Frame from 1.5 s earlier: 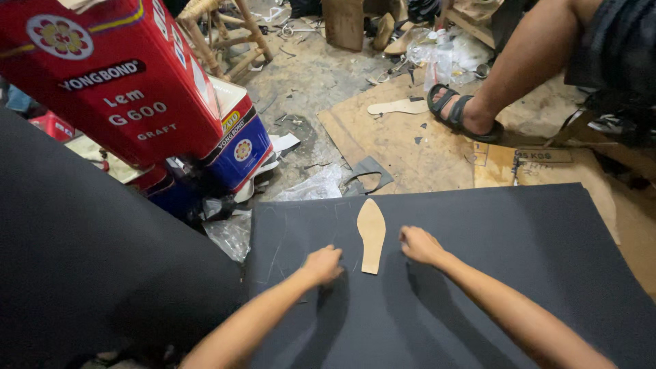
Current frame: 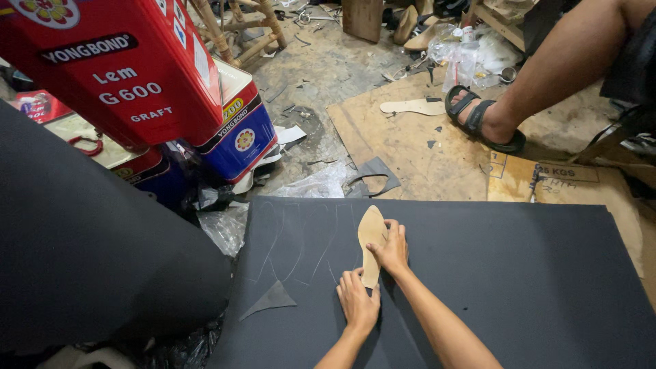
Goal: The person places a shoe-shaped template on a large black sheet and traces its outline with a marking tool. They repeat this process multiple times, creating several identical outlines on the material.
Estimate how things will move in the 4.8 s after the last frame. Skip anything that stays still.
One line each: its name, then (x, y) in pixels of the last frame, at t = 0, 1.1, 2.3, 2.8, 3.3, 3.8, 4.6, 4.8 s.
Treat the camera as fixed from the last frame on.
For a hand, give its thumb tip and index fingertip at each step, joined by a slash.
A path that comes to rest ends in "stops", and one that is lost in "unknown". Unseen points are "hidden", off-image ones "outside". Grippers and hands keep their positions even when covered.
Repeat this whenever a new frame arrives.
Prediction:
right hand: (367, 245)/(386, 222) (376, 239)/(385, 223) stops

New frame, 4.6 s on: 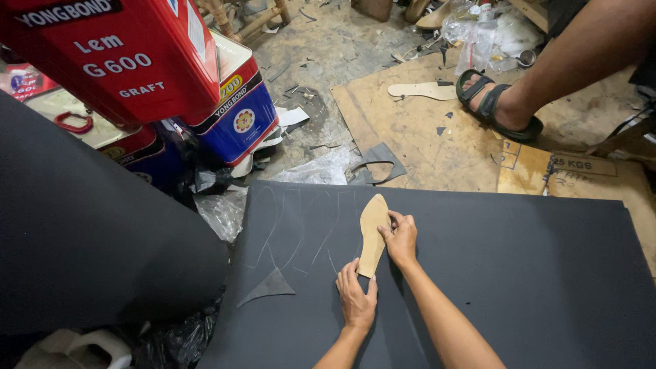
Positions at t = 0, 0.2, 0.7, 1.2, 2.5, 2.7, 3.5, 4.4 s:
left hand: (373, 277)/(356, 259) (373, 278)/(356, 259) (373, 278)/(356, 258) (374, 277)/(356, 259) (405, 262)/(398, 234) (413, 261)/(402, 236) (408, 267)/(399, 247) (398, 254)/(383, 220)
right hand: (379, 228)/(389, 211) (378, 228)/(389, 211) (378, 228)/(389, 211) (379, 228)/(389, 211) (363, 221)/(362, 229) (354, 248)/(356, 252) (361, 237)/(363, 238) (384, 186)/(386, 188)

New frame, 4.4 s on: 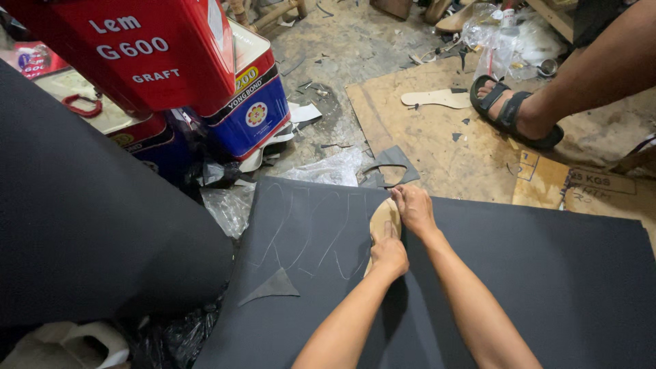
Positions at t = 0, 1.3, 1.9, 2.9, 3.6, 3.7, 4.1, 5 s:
tan shoe-shaped template: (383, 230) (385, 233) (384, 227) (403, 245) stops
thin silver marking pen: (392, 191) (379, 271) hidden hidden hidden hidden hidden hidden
left hand: (401, 259)/(388, 224) (394, 235)/(394, 219) (393, 245)/(377, 218) (408, 286)/(394, 262) (409, 285)/(390, 259) (409, 285)/(394, 262) (411, 276)/(404, 259) (417, 273)/(412, 254)
right hand: (393, 189)/(394, 191) (384, 273)/(384, 274) (399, 264)/(399, 270) (413, 228)/(418, 227) (413, 230)/(419, 230) (412, 230)/(420, 229) (414, 216)/(419, 216) (401, 225)/(403, 225)

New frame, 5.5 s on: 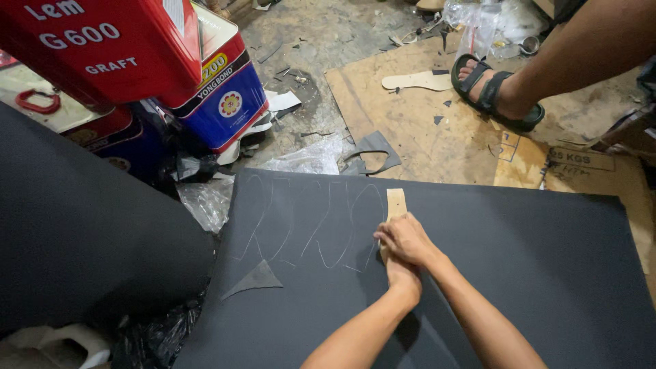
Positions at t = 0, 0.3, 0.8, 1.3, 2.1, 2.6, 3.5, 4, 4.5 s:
tan shoe-shaped template: (396, 217) (390, 229) (396, 224) (400, 230) (400, 231) (401, 230) (400, 230) (399, 230) (428, 229)
thin silver marking pen: hidden hidden (393, 183) (408, 185) (406, 255) (390, 268) (411, 241) (436, 220) hidden
left hand: (406, 262)/(405, 237) (406, 246)/(397, 219) (399, 242)/(394, 211) (390, 262)/(393, 218) (389, 261)/(395, 218) (390, 252)/(395, 222) (388, 239)/(395, 217) (391, 247)/(386, 218) (412, 232)/(421, 226)
right hand: (377, 235)/(382, 236) (385, 203)/(389, 205) (391, 181)/(392, 183) (409, 182)/(408, 184) (407, 256)/(407, 256) (394, 270)/(393, 266) (412, 241)/(412, 243) (429, 212)/(416, 219) (444, 216)/(425, 227)

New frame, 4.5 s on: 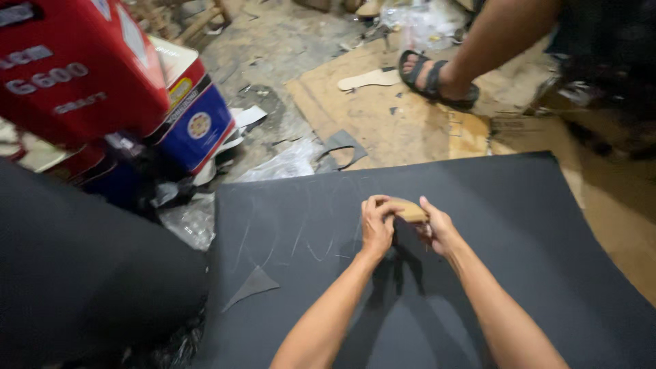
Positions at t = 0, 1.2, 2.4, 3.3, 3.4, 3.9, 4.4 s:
tan shoe-shaped template: (406, 211) (385, 210) (387, 211) (386, 218) stops
left hand: (392, 217)/(399, 210) (397, 239)/(384, 224) (381, 246)/(369, 226) (400, 261)/(390, 249) stops
right hand: (417, 196)/(403, 210) (387, 192)/(390, 192) (394, 192)/(393, 192) (394, 203)/(397, 198) stops

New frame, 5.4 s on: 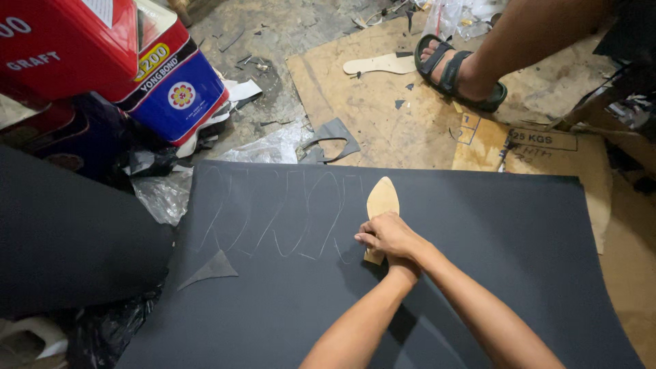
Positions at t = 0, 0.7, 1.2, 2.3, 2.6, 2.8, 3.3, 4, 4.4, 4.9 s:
tan shoe-shaped template: (382, 212) (381, 211) (372, 213) (383, 215) (384, 216) (383, 216) (380, 211) (406, 233) (399, 223) (401, 223)
thin silver marking pen: hidden hidden hidden (378, 255) (375, 256) (391, 251) (424, 239) (429, 205) hidden hidden
left hand: (414, 254)/(410, 233) (410, 255)/(407, 230) (397, 238)/(386, 213) (390, 215)/(391, 199) (397, 214)/(392, 197) (397, 216)/(390, 200) (380, 237)/(371, 220) (388, 236)/(384, 219) (405, 261)/(389, 238) (408, 265)/(391, 239)
right hand: (356, 237)/(364, 239) (355, 235)/(360, 231) (367, 177)/(372, 181) (382, 257)/(384, 260) (379, 260)/(377, 258) (392, 256)/(394, 258) (417, 240)/(408, 246) (410, 206)/(412, 200) (404, 199)/(412, 191) (402, 200)/(411, 193)

